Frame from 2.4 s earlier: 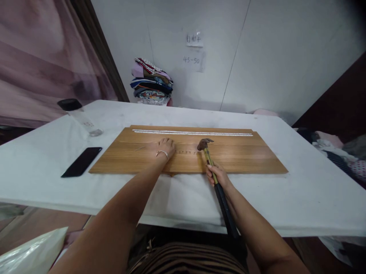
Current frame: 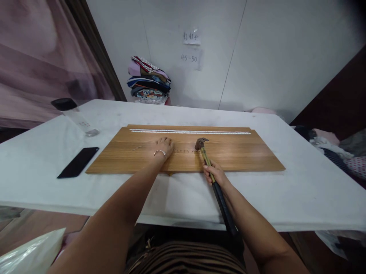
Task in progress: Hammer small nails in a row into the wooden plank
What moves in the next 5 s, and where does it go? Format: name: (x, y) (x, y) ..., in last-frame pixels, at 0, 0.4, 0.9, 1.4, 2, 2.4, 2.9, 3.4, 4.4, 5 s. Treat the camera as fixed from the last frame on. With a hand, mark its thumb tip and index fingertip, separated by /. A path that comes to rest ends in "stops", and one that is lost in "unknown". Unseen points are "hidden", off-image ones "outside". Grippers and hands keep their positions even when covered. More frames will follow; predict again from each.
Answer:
left hand: (172, 142)/(172, 142) (171, 143)/(172, 142) (171, 143)/(172, 143) (170, 143)/(171, 142) (163, 145)/(165, 141) (165, 144)/(166, 141) (164, 143)/(166, 141) (164, 142)/(166, 141) (170, 149)/(173, 149) (170, 150)/(172, 152)

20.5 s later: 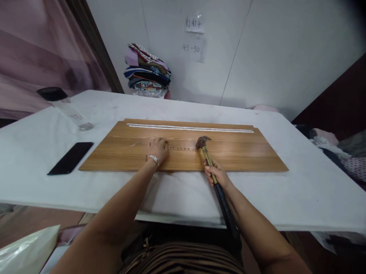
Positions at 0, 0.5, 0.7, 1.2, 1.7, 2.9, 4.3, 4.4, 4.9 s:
left hand: (166, 144)/(168, 144) (166, 144)/(169, 143) (167, 144)/(169, 143) (167, 145)/(169, 143) (169, 145)/(172, 144) (172, 148)/(175, 149) stops
right hand: (205, 167)/(206, 165) (209, 165)/(208, 162) (207, 168)/(207, 165) (208, 168)/(208, 165) (209, 166)/(208, 166) (209, 167)/(208, 164) (208, 168)/(207, 164) (206, 167)/(206, 164) (212, 166)/(211, 163)

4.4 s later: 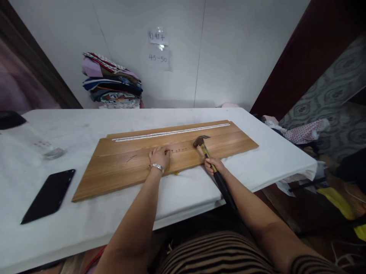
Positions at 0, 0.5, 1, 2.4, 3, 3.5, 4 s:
small metal nail: (131, 158) (131, 158) (131, 158) (131, 158) (133, 160) (135, 162) (148, 163)
left hand: (167, 152)/(169, 152) (167, 151)/(168, 152) (166, 151)/(168, 152) (166, 152)/(168, 152) (128, 161)/(130, 162) (131, 162)/(130, 164) (144, 164)/(145, 165)

